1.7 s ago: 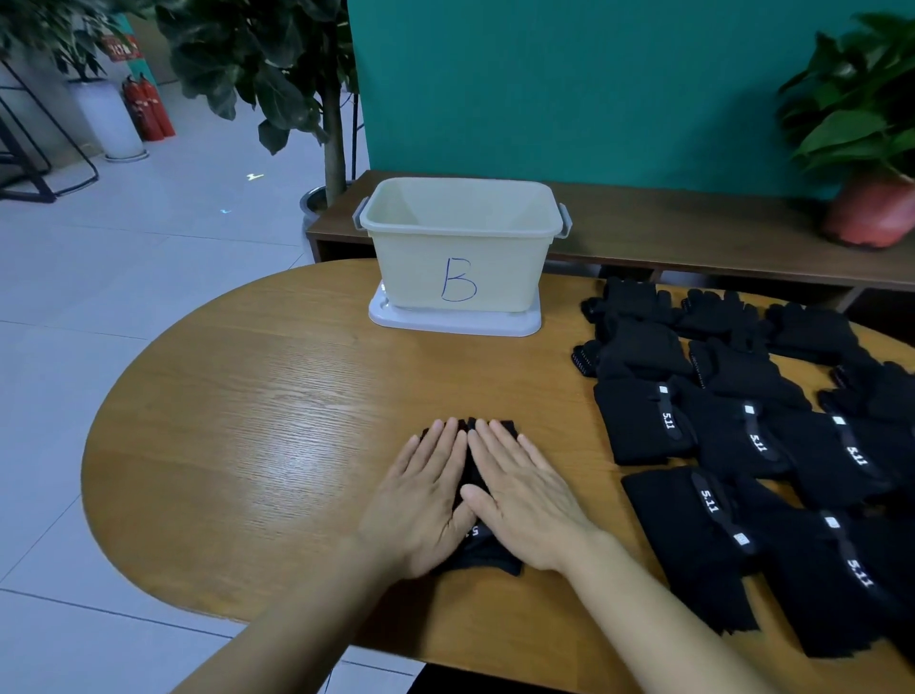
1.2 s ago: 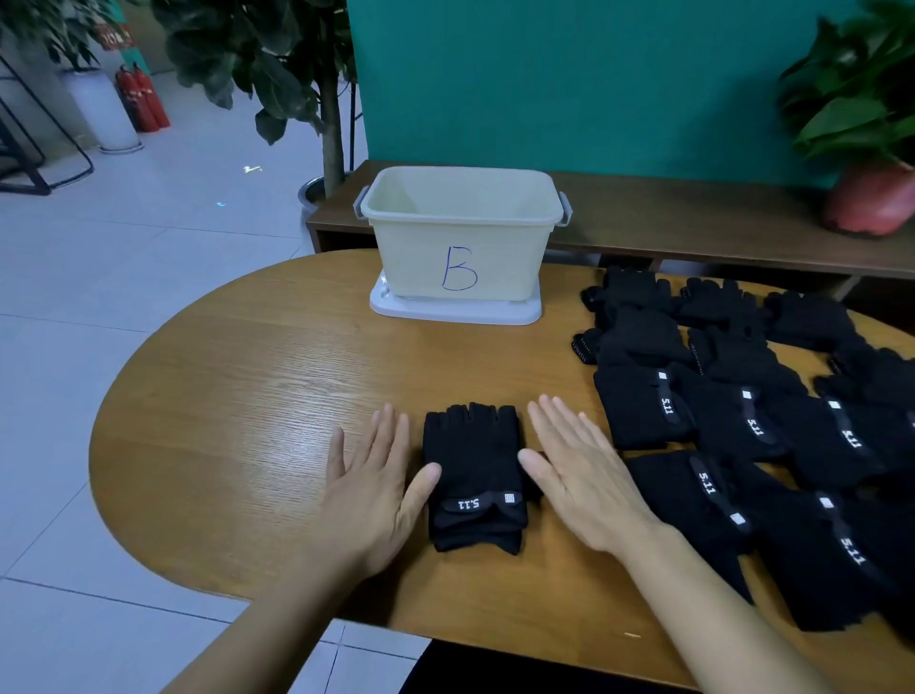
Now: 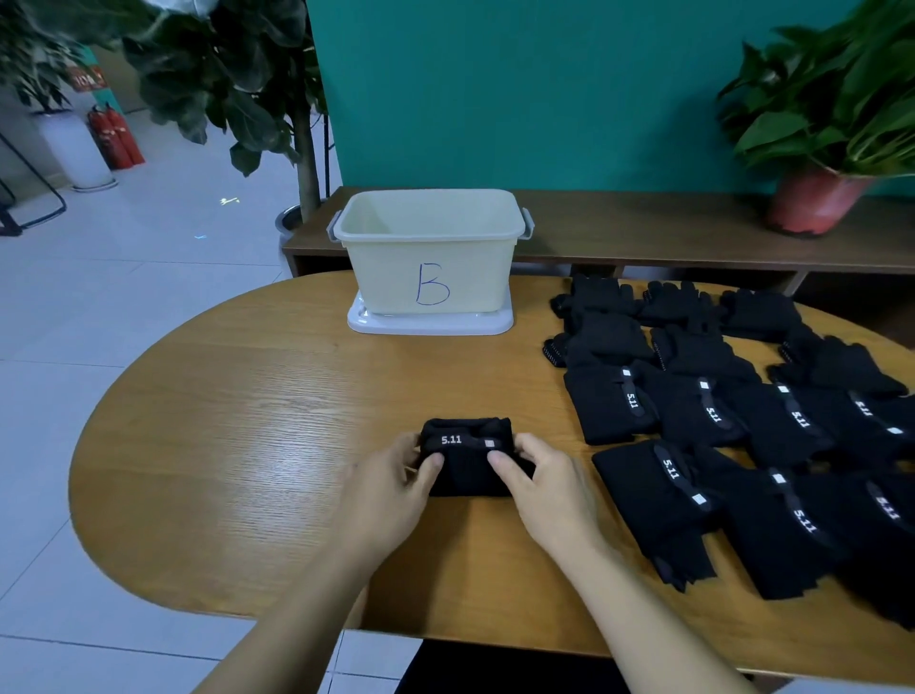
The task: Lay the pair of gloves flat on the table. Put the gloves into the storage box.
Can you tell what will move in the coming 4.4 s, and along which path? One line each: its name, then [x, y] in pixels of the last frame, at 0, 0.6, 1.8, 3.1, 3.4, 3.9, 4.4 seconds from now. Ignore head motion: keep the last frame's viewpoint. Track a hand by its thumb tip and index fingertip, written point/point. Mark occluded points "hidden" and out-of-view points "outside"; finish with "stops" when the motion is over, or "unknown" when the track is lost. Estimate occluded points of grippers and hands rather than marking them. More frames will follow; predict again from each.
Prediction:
pair of black 5.11 gloves: [467, 458] [468, 451] [565, 521] [567, 497] stops
left hand: [440, 449]/[442, 435] [433, 437]/[416, 408] [582, 506]/[576, 449] [561, 453]/[538, 372] [475, 373]/[450, 304] [392, 255]/[359, 183] [388, 245]/[357, 196]
right hand: [486, 445]/[494, 447] [505, 434]/[516, 408] [601, 537]/[593, 507] [604, 431]/[614, 382] [524, 358]/[531, 319] [462, 251]/[502, 184] [464, 245]/[508, 199]

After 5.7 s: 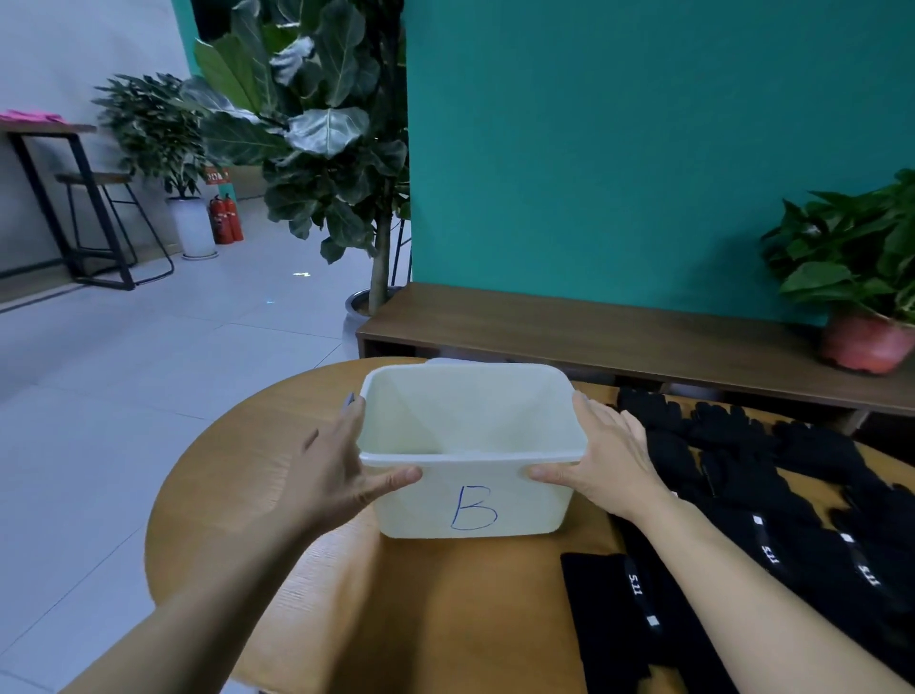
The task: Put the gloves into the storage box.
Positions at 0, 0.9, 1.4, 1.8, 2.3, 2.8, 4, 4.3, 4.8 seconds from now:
pair of black 5.11 gloves: [608, 615] [608, 615] [608, 615] [602, 630] [569, 615] [552, 617] [596, 670] [638, 646] [576, 428]
left hand: [421, 470]/[379, 396] [439, 465]/[383, 399] [493, 489]/[466, 429] [585, 574]/[597, 529] [529, 657]/[537, 633] [533, 602]/[544, 550] [550, 634]/[557, 589] [523, 570]/[520, 514] [440, 437]/[389, 372]
right hand: [528, 468]/[556, 395] [539, 468]/[567, 390] [587, 489]/[613, 421] [598, 649]/[608, 629] [610, 651]/[563, 635] [555, 610]/[549, 547] [565, 633]/[552, 598] [593, 590]/[570, 562] [561, 413]/[541, 386]

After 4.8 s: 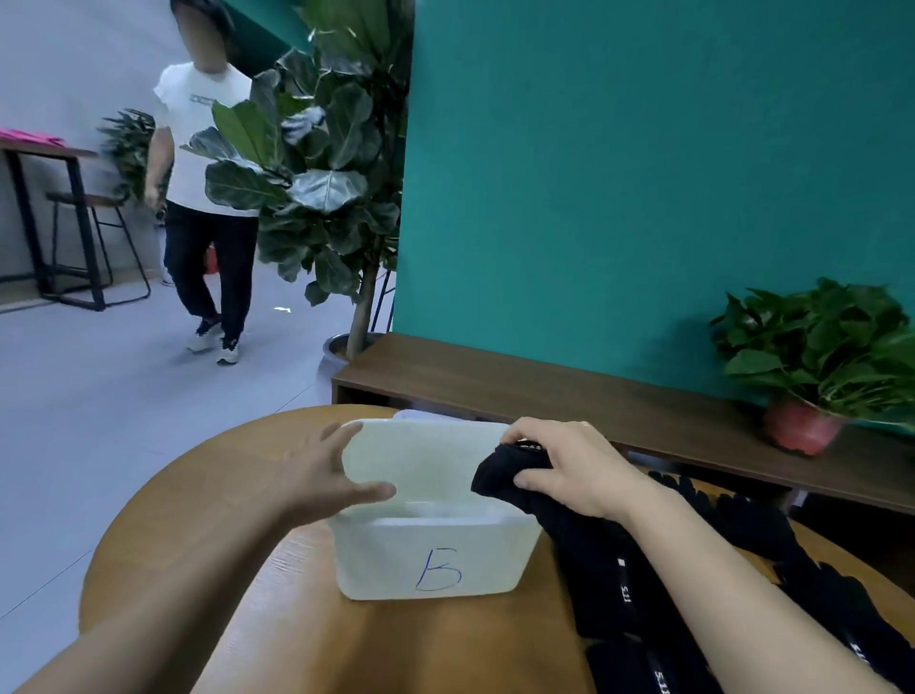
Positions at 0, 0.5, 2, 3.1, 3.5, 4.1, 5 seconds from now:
pair of black 5.11 gloves: [529, 489] [486, 466] [463, 562] stops
left hand: [403, 490]/[362, 423] [393, 517]/[343, 408] [387, 564]/[339, 429] [397, 572]/[350, 439] [399, 570]/[352, 441] stops
right hand: [516, 474]/[500, 448] [470, 451]/[458, 437] [509, 551]/[455, 532] [613, 693]/[621, 649] outside outside/[554, 637] outside/[544, 693]

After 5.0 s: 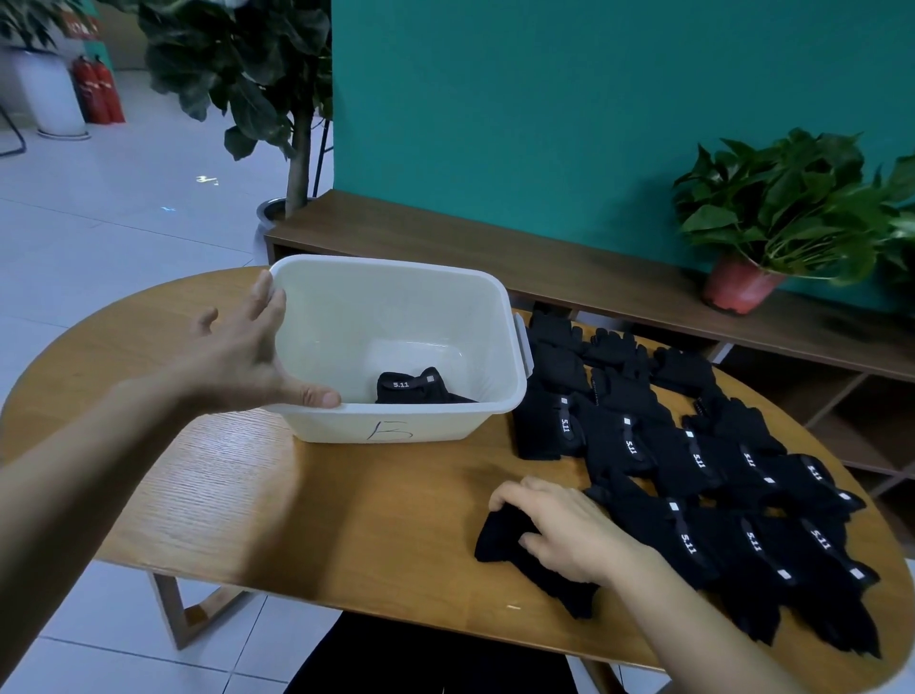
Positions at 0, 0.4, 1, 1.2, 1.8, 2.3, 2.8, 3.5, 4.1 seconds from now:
pair of black 5.11 gloves: [533, 554] [553, 455] [435, 364] [431, 368] [421, 356] [421, 362] [428, 355] stops
pair of black 5.11 gloves: [548, 426] [548, 426] [548, 426] [548, 426] [548, 426] [548, 426] [548, 426] [546, 419] [535, 490]
left hand: [337, 395]/[288, 278] [333, 399]/[285, 277] [326, 396]/[286, 273] [326, 391]/[285, 270] [326, 390]/[285, 267] [330, 405]/[283, 271] [334, 399]/[285, 274] [366, 408]/[288, 285] [365, 406]/[289, 286]
right hand: [521, 529]/[488, 503] [538, 436]/[505, 404] [436, 342]/[403, 334] [428, 354]/[399, 340] [432, 345]/[387, 323] [446, 373]/[404, 337] [454, 334]/[430, 316] [527, 429]/[527, 409] [547, 515]/[505, 482]

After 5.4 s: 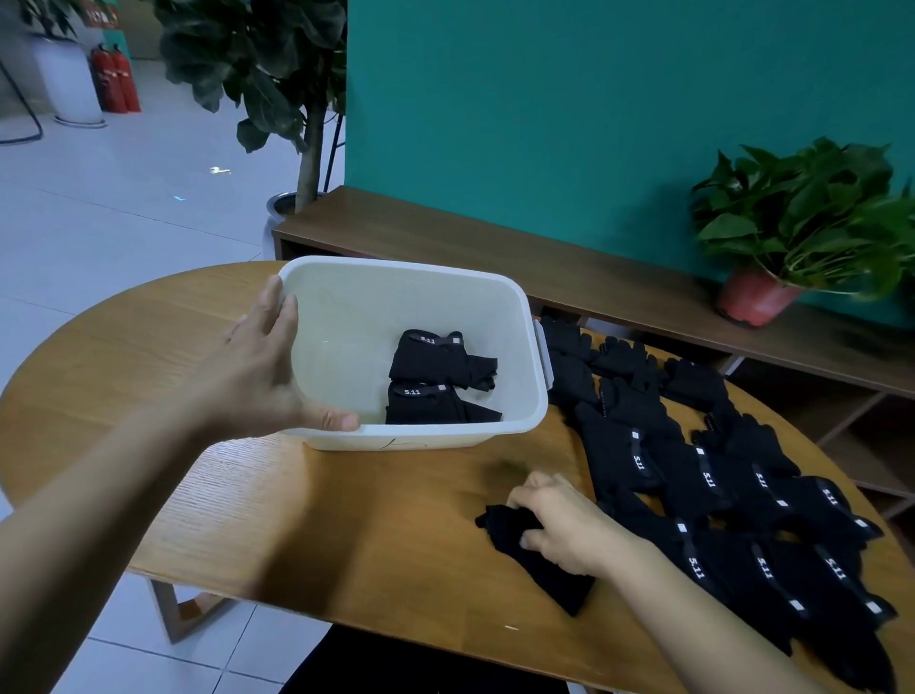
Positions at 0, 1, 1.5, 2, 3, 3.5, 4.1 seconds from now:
white storage box marked B: [412, 355] [411, 342] [410, 338] [412, 341] [432, 366] [465, 374] [482, 378]
pair of black 5.11 gloves: [536, 554] [443, 386] [436, 423] [439, 413] [511, 419] stops
pair of black 5.11 gloves: [679, 558] hidden hidden hidden [662, 565] [645, 571] [574, 567]
left hand: [360, 424]/[297, 282] [351, 405]/[297, 272] [351, 397]/[297, 267] [356, 405]/[300, 268] [402, 435]/[324, 284] [439, 442]/[357, 298] [454, 444]/[370, 302]
right hand: [518, 530]/[503, 505] [439, 370]/[419, 356] [433, 421]/[402, 398] [467, 408]/[422, 389] [646, 492]/[634, 477] [613, 540]/[604, 507] [554, 542]/[547, 493]

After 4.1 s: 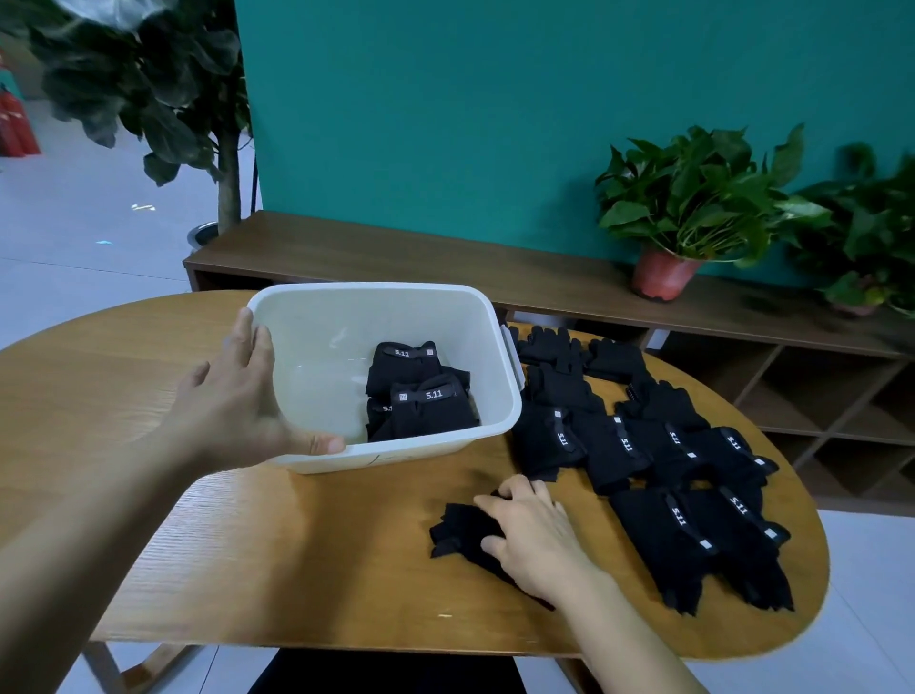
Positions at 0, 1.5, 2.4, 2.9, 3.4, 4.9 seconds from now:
white storage box marked B: [383, 378] [388, 363] [378, 357] [381, 359] [384, 359] [394, 380]
pair of black 5.11 gloves: [490, 544] [439, 341] [394, 363] [399, 369] [398, 363] [435, 366]
pair of black 5.11 gloves: [548, 439] [548, 439] hidden hidden hidden [529, 481]
left hand: [348, 443]/[267, 319] [339, 435]/[263, 305] [335, 432]/[260, 302] [336, 431]/[265, 302] [339, 421]/[269, 304] [370, 427]/[282, 316]
right hand: [483, 527]/[474, 481] [449, 325]/[433, 320] [415, 361]/[387, 334] [425, 377]/[397, 360] [443, 373]/[401, 347] [547, 514]/[527, 475]

